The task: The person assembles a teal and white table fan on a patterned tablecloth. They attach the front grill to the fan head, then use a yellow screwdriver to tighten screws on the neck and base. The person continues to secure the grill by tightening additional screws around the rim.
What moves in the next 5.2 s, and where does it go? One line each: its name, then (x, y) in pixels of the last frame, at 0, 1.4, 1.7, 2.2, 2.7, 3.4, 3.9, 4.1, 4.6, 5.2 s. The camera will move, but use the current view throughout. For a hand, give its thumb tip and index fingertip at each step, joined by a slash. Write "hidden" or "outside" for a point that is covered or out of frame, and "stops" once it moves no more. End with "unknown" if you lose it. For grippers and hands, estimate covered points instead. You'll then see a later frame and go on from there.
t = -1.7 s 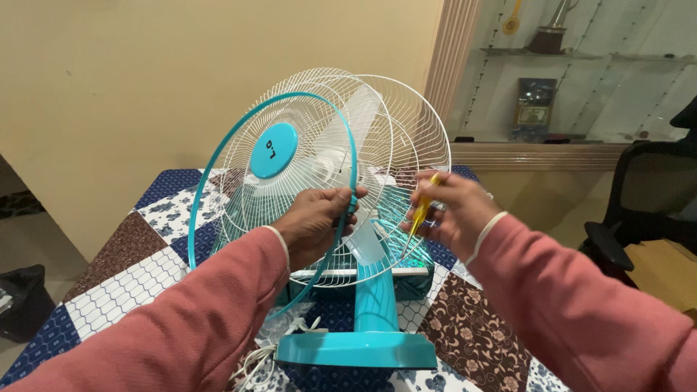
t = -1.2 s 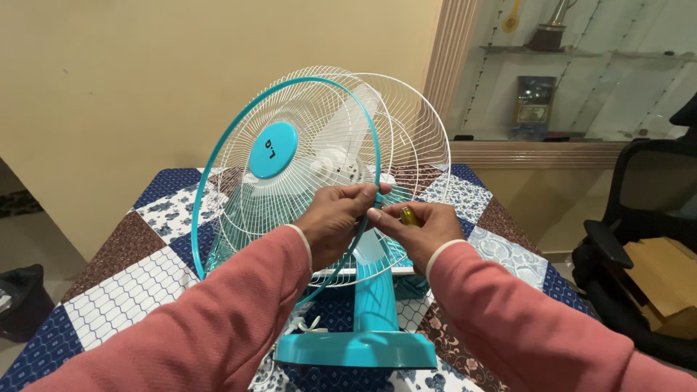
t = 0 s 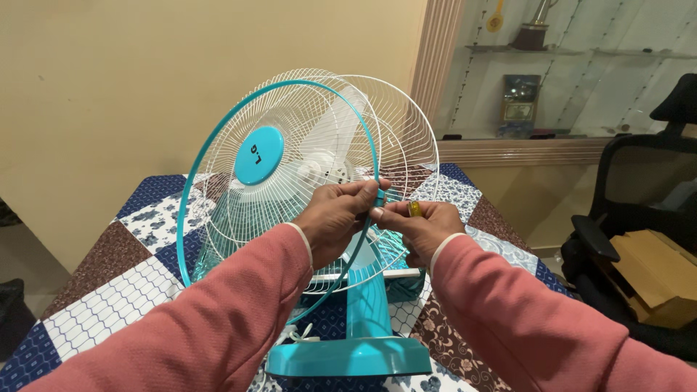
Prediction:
teal plastic grill rim ring: (278, 203) (276, 204) (279, 206) (277, 209) (279, 219) (232, 216) (247, 233) (241, 235) (230, 239) (228, 246)
yellow screwdriver: (415, 209) (417, 208) (419, 207) (416, 207) (417, 199) (404, 186) (384, 185) (380, 184) (384, 185) (387, 180)
left hand: (375, 184)/(391, 186) (375, 181)/(387, 183) (375, 182)/(389, 183) (371, 180)/(386, 182) (376, 180)/(383, 185) (352, 190)/(356, 175) (347, 196)/(347, 180) (344, 199)/(345, 172) (335, 190)/(331, 171) (330, 190)/(320, 170)
right hand: (377, 211)/(382, 216) (379, 208)/(382, 211) (374, 207)/(382, 215) (378, 207)/(382, 213) (385, 198)/(387, 205) (363, 188)/(368, 183) (359, 178)/(357, 187) (363, 180)/(360, 195) (355, 180)/(356, 191) (342, 183)/(344, 181)

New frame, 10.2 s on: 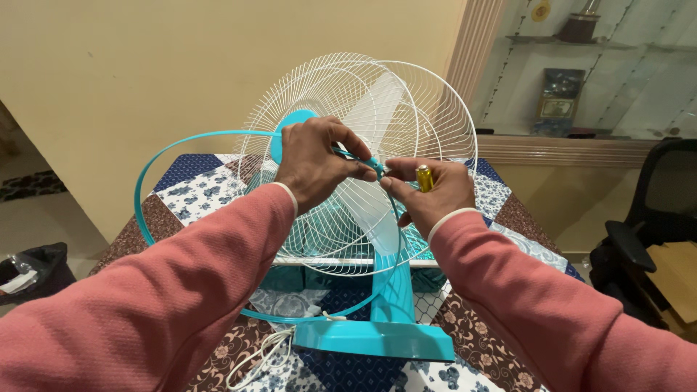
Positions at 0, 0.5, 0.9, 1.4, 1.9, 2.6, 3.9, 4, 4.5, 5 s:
yellow screwdriver: (425, 180) (425, 180) (426, 181) (428, 179) (432, 173) (432, 173) (435, 169) (434, 172) stops

